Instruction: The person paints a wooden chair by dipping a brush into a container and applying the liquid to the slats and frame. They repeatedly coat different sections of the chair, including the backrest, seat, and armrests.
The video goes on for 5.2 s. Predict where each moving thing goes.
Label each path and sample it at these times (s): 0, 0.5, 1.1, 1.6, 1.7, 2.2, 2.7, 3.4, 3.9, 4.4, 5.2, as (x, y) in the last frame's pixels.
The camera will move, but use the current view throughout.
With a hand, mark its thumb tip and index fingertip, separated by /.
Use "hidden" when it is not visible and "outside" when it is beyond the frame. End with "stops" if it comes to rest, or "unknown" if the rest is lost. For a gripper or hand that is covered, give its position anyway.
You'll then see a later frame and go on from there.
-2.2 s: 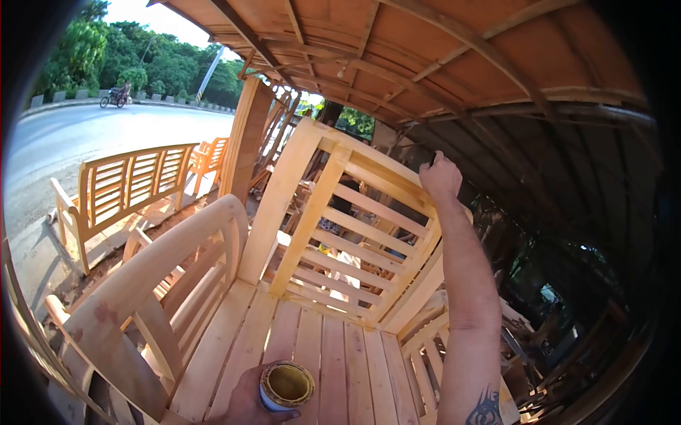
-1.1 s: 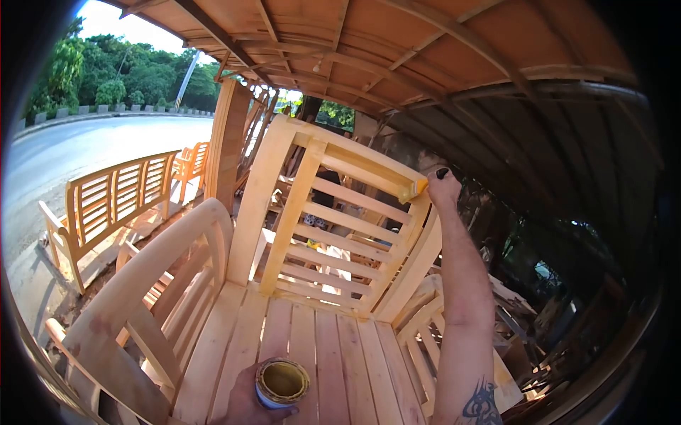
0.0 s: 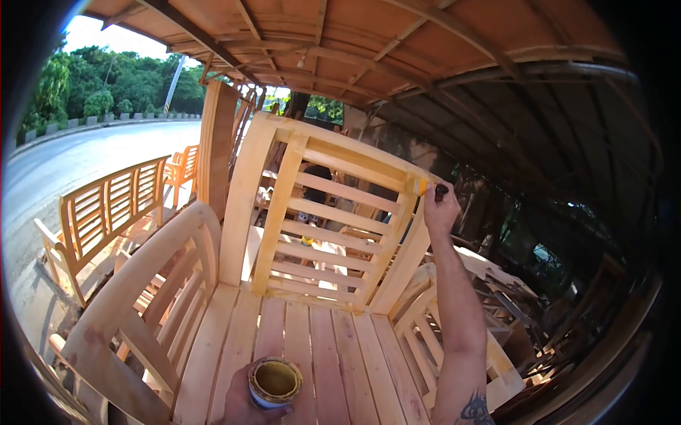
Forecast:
paintbrush with yellow and black handle: (429, 187) (429, 178) (324, 121) (350, 170) (342, 177) (335, 189) (341, 194) (356, 182) (344, 193) (408, 204) (404, 211)
right hand: (431, 186)/(438, 184) (428, 174)/(433, 175) (316, 126)/(329, 121) (354, 171)/(353, 165) (350, 178)/(348, 173) (341, 197)/(340, 190) (348, 204)/(349, 197) (364, 191)/(363, 187) (345, 206)/(349, 201) (408, 213)/(408, 210) (405, 219)/(405, 216)

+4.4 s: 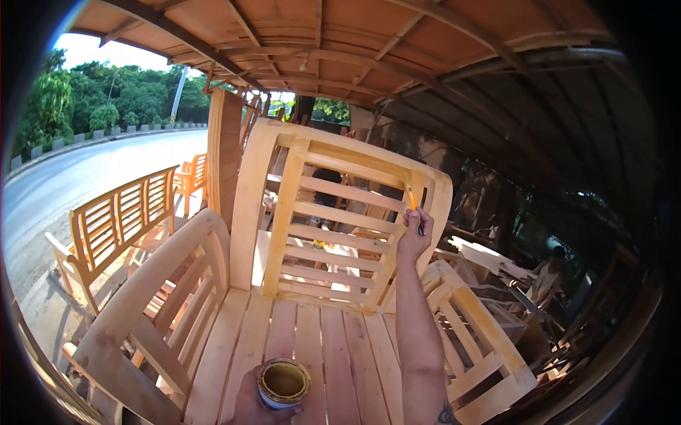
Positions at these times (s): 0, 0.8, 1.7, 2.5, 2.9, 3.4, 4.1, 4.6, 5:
paintbrush with yellow and black handle: (413, 202) (410, 209) (403, 205) (421, 208) (416, 194) (393, 194) hidden hidden hidden
right hand: (413, 211)/(414, 208) (411, 217)/(411, 214) (409, 211)/(412, 208) (417, 218)/(423, 212) (412, 193)/(417, 191) (382, 207)/(386, 202) (390, 181)/(395, 177) (387, 183)/(391, 180) (385, 187)/(390, 183)

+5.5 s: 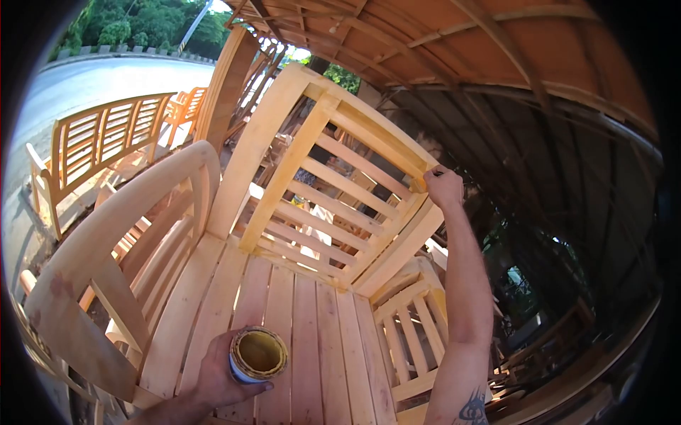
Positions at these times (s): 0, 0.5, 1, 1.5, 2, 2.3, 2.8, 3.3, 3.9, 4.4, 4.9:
paintbrush with yellow and black handle: (430, 177) (428, 217) (400, 208) (404, 206) (405, 183) (399, 183) (390, 183) (402, 189) (422, 198) (374, 245) (377, 229)
right hand: (429, 172)/(432, 173) (429, 214)/(429, 216) (373, 212)/(379, 207) (376, 209)/(381, 204) (400, 188)/(403, 186) (393, 187)/(396, 183) (390, 189)/(393, 186) (396, 194)/(400, 190) (420, 195)/(423, 193) (367, 254)/(371, 247) (363, 235)/(367, 232)

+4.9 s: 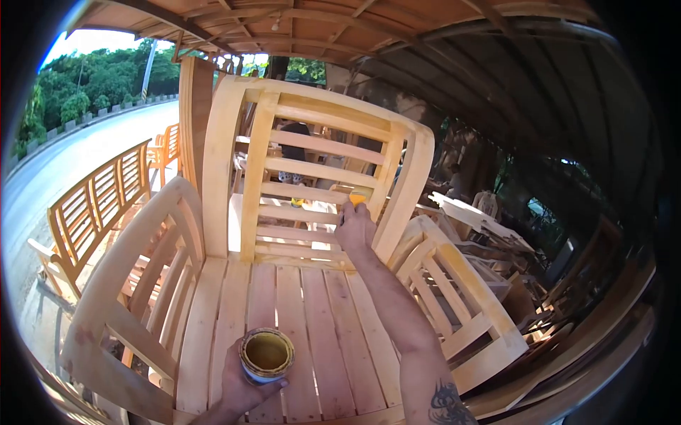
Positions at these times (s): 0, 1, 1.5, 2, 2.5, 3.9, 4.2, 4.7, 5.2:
paintbrush with yellow and black handle: (356, 202) (355, 195) (351, 169) (342, 205) (357, 202) (399, 213) (410, 325) (412, 352) (423, 328)
left hand: (288, 383)/(254, 340) (288, 382)/(255, 339) (287, 383)/(254, 338) (279, 382)/(243, 337) (281, 383)/(246, 338) (276, 383)/(230, 335) (245, 378)/(211, 335) (261, 405)/(236, 377) (230, 423)/(211, 401)
right hand: (344, 212)/(348, 208) (331, 203)/(334, 202) (349, 181)/(355, 181) (342, 208)/(347, 200) (357, 210)/(357, 201) (403, 217)/(405, 215) (422, 330)/(424, 326) (420, 360)/(421, 357) (432, 335)/(434, 331)

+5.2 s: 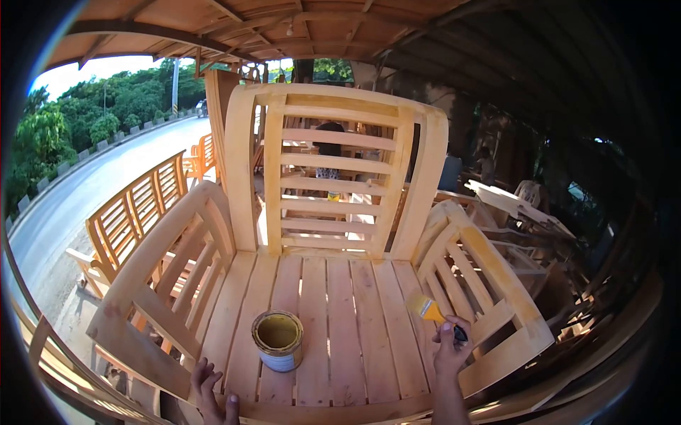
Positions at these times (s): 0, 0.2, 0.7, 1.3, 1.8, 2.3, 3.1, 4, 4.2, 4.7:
paintbrush with yellow and black handle: (435, 314) (436, 259) (380, 181) (390, 235) (268, 323) (292, 308) (292, 311) (378, 217) (391, 181) (316, 110)
left hand: (233, 395)/(217, 372) (231, 393)/(218, 371) (225, 389)/(213, 366) (232, 391)/(222, 370) (238, 392)/(229, 374) stops
right hand: (445, 323)/(447, 318) (436, 264)/(441, 259) (376, 182)/(384, 177) (410, 222)/(411, 225) (268, 324)/(273, 316) (297, 296)/(307, 294) (314, 316)/(308, 302) (405, 216)/(400, 215) (412, 178)/(412, 181) (326, 90)/(329, 103)

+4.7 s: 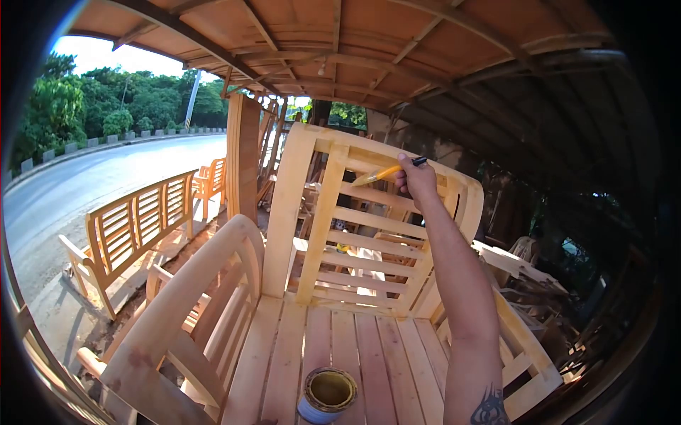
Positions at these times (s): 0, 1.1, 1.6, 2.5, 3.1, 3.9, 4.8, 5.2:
paintbrush with yellow and black handle: (387, 172) (398, 161) (388, 181) (382, 196) (365, 192) (457, 215) (456, 221) (448, 218)
right hand: (401, 155)/(399, 168) (394, 160)/(405, 155) (398, 162)/(404, 166) (381, 191)/(386, 190) (378, 192)/(379, 190) (453, 216)/(455, 213) stops

